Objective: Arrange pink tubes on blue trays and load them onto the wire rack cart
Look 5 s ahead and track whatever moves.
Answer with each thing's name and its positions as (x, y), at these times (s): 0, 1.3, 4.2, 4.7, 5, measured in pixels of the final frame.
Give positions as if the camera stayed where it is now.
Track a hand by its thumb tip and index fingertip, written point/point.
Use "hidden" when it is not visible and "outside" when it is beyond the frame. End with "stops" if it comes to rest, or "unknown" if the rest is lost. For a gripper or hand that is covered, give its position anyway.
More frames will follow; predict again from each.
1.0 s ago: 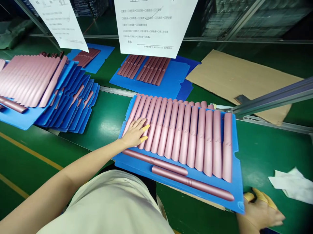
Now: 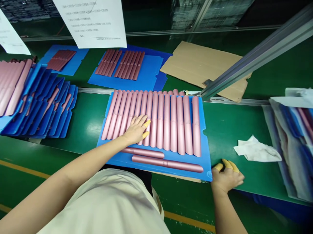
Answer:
left hand: (147, 132)/(150, 121) (177, 133)/(176, 130) unknown

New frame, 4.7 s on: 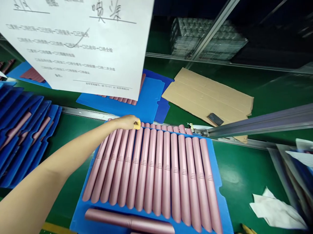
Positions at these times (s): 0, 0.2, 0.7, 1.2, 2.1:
left hand: (139, 128)/(138, 130) (150, 127)/(151, 127) (166, 131)/(167, 130) (182, 137)/(182, 138) (211, 141)/(211, 137)

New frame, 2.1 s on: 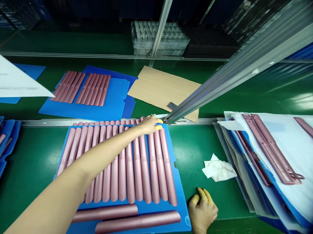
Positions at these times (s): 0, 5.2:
blue tray of pink tubes: (120, 172) outside
right hand: (197, 194)/(198, 188) outside

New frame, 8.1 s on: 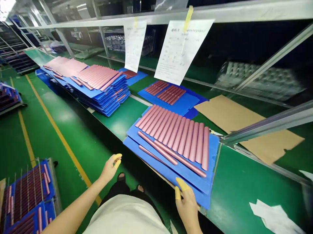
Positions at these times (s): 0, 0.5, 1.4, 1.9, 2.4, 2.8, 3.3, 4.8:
left hand: (119, 160)/(121, 156) (138, 133)/(140, 130) (134, 121)/(137, 120) (146, 123)/(149, 121) (153, 127)/(157, 125) (160, 128)/(164, 128) (164, 131)/(165, 132) (191, 146)/(193, 147)
right hand: (178, 189)/(177, 179) (182, 159)/(181, 154) unknown

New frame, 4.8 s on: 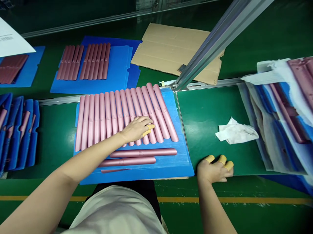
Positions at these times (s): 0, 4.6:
left hand: (149, 131)/(152, 128) (79, 115)/(82, 115)
right hand: (211, 156)/(220, 154) (167, 97)/(170, 97)

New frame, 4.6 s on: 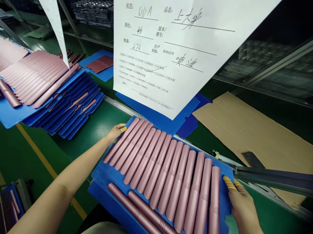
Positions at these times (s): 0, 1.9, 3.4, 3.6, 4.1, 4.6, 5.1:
blue tray of pink tubes: (164, 179) (156, 183) stops
left hand: (128, 128)/(128, 126) (155, 134)/(156, 132) (184, 146)/(189, 145) (175, 136)/(177, 136) (119, 137)/(121, 133) (121, 158)/(124, 144) (102, 152)/(103, 141)

